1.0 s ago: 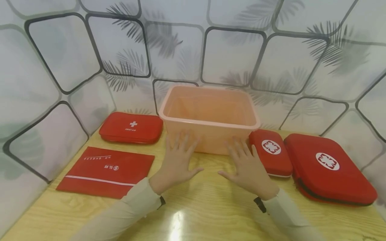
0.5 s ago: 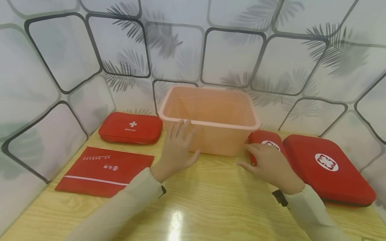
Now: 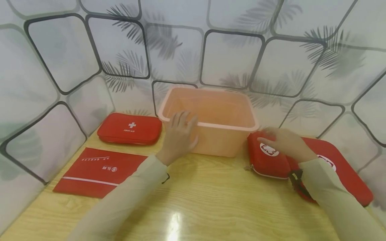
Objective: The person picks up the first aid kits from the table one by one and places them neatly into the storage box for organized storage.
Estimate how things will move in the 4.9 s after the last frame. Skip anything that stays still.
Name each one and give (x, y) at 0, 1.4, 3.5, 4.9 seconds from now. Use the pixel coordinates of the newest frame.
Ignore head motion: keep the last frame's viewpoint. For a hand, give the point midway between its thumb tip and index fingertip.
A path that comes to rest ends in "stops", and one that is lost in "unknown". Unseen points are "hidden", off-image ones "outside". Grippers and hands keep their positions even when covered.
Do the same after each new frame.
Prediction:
small red first aid case with round white emblem: (269, 155) (269, 154) (261, 153) hidden
right hand: (259, 136) (258, 139) (266, 150) unknown

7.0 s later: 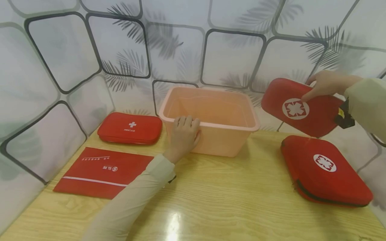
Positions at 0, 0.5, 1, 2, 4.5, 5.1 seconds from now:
small red first aid case with round white emblem: (300, 108) (293, 92) (269, 90) (233, 95) hidden (211, 122)
right hand: (303, 95) (293, 80) (271, 81) (232, 84) unknown

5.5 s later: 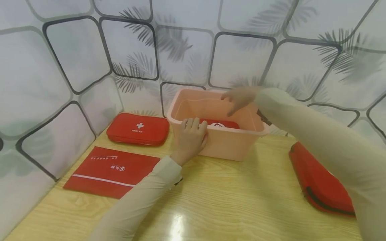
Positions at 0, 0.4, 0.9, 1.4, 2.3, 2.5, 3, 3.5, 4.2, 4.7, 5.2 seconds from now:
left hand: (205, 128) (205, 128) (205, 127) (205, 128) (204, 127) (199, 126) (174, 129) (152, 138) (138, 159) (137, 158) (134, 156)

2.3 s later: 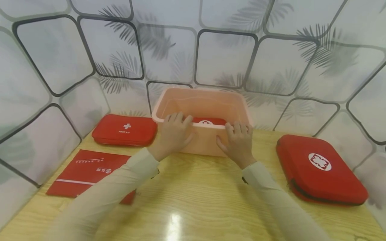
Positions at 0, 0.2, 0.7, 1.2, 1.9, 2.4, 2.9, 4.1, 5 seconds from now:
left hand: (190, 125) (184, 124) (159, 127) (137, 138) (125, 160) (124, 159) (121, 157) (118, 154) (112, 148)

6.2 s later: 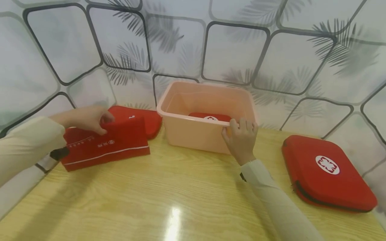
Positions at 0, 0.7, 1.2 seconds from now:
flat red zipper pouch with white stripe: (105, 143) (96, 102) (118, 69)
left hand: (111, 128) (105, 89) (128, 52)

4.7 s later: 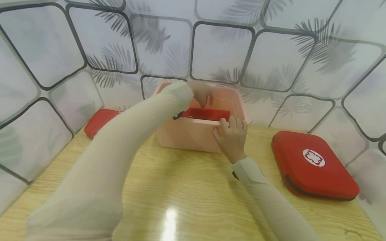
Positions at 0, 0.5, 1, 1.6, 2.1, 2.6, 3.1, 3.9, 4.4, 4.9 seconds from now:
red first aid case with white cross: (103, 120) (103, 120) (103, 120) (103, 120) (103, 120) (103, 120) (121, 126) (119, 131) (118, 134) (119, 135)
left hand: (207, 106) (206, 103) (193, 100) (174, 91) (145, 92) (136, 104) (134, 112) (131, 122) (129, 125) (129, 124)

